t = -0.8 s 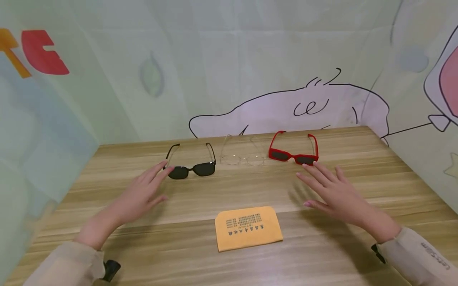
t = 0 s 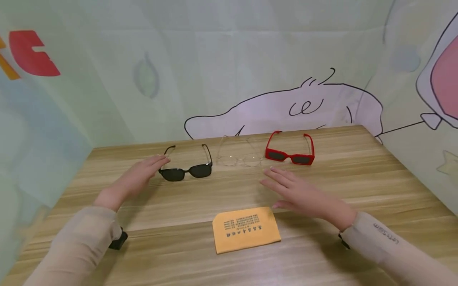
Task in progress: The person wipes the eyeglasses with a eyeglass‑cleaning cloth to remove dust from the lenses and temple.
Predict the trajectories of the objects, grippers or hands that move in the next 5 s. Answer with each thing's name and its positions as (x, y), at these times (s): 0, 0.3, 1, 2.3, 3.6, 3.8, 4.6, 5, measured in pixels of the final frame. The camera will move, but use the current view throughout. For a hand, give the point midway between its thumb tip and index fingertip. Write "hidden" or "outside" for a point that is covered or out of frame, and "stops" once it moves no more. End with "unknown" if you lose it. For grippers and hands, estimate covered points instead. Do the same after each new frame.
black sunglasses: (186, 169) (186, 169) (186, 169) (192, 174) (244, 172) stops
orange cleaning cloth: (246, 230) (246, 230) (246, 230) (252, 243) (240, 163) (240, 165) (236, 184) (245, 184)
left hand: (155, 165) (157, 167) (154, 170) (164, 187) (211, 186) (213, 188) (214, 181) (210, 185)
right hand: (259, 195) (245, 202) (230, 229) (240, 239) (231, 176) (228, 180) (228, 203) (235, 202)

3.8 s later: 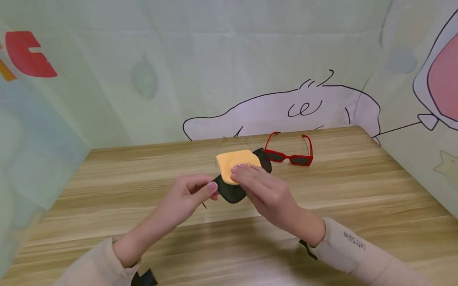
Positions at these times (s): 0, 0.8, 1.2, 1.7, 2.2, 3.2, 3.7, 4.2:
black sunglasses: (243, 174) (242, 170) (241, 173) (249, 184) (247, 176) (248, 184) (256, 187) (245, 178)
orange cleaning cloth: (238, 166) (235, 186) (243, 185) (242, 175) (237, 185) (246, 178) (236, 184) (240, 193)
left hand: (211, 189) (212, 183) (208, 186) (215, 194) (216, 185) (212, 196) (219, 196) (210, 188)
right hand: (226, 182) (226, 204) (233, 203) (233, 190) (223, 201) (236, 190) (225, 196) (231, 211)

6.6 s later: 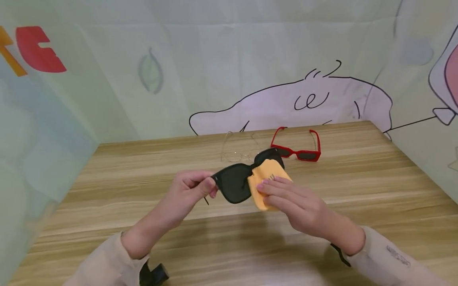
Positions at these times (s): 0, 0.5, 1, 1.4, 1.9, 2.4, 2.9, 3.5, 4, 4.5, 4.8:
black sunglasses: (250, 172) (245, 173) (250, 176) (249, 179) (249, 180) (247, 178) (249, 183) (250, 187) (250, 188) (249, 186) (247, 183)
orange cleaning cloth: (268, 184) (305, 178) (287, 167) (272, 164) (267, 177) (276, 185) (284, 174) (262, 177) (272, 172) (282, 170) (281, 172)
left hand: (210, 185) (204, 185) (205, 187) (206, 189) (208, 188) (203, 192) (203, 196) (207, 198) (206, 200) (201, 196) (199, 195)
right hand: (256, 201) (296, 159) (279, 160) (264, 171) (258, 187) (269, 199) (279, 181) (255, 186) (265, 174) (276, 173) (274, 179)

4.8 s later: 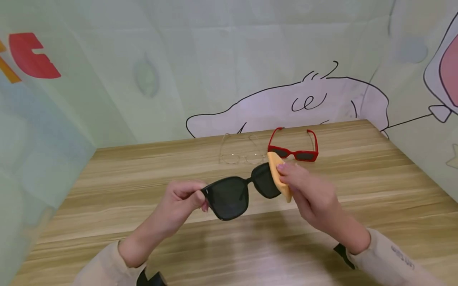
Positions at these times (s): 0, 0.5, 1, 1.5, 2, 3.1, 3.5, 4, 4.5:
black sunglasses: (245, 187) (250, 189) (244, 183) (248, 187) (252, 191) (255, 193) (260, 192) (260, 190) (254, 196)
orange cleaning cloth: (280, 175) (266, 187) (275, 175) (270, 187) (272, 180) (275, 184) (279, 184) (279, 183) (283, 203)
left hand: (197, 201) (206, 201) (198, 200) (201, 200) (206, 205) (207, 206) (208, 206) (218, 195) (208, 172)
right hand: (273, 182) (255, 202) (269, 184) (258, 202) (263, 189) (260, 202) (266, 195) (270, 191) (262, 191)

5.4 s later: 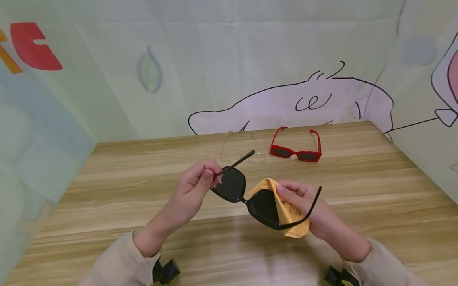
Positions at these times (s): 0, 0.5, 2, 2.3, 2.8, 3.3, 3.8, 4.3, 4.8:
black sunglasses: (247, 201) (249, 208) (261, 221) (259, 220) (265, 230) (265, 223) (267, 225) (259, 227) (265, 223)
orange cleaning cloth: (286, 207) (283, 176) (250, 198) (256, 198) (249, 208) (252, 197) (247, 206) (255, 218) (250, 210)
left hand: (209, 173) (209, 174) (226, 188) (220, 184) (229, 190) (229, 188) (229, 188) (223, 190) (229, 194)
right hand: (263, 187) (268, 167) (238, 199) (247, 201) (234, 213) (241, 199) (234, 212) (247, 229) (239, 215)

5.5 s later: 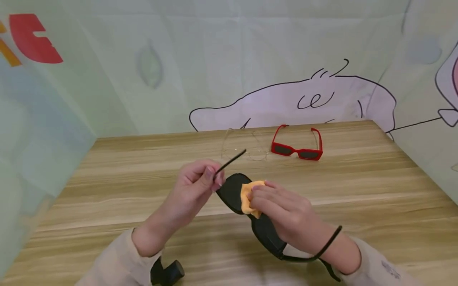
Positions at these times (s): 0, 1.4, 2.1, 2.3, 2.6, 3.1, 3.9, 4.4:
black sunglasses: (251, 215) (253, 223) (246, 200) (245, 202) (240, 205) (235, 198) (237, 202) (233, 200)
orange cleaning cloth: (253, 198) (247, 213) (271, 197) (265, 208) (258, 212) (262, 205) (255, 217) (259, 221)
left hand: (211, 176) (214, 178) (201, 169) (200, 167) (198, 168) (190, 167) stops
right hand: (245, 204) (244, 219) (271, 205) (259, 218) (251, 221) (257, 211) (250, 227) (254, 228)

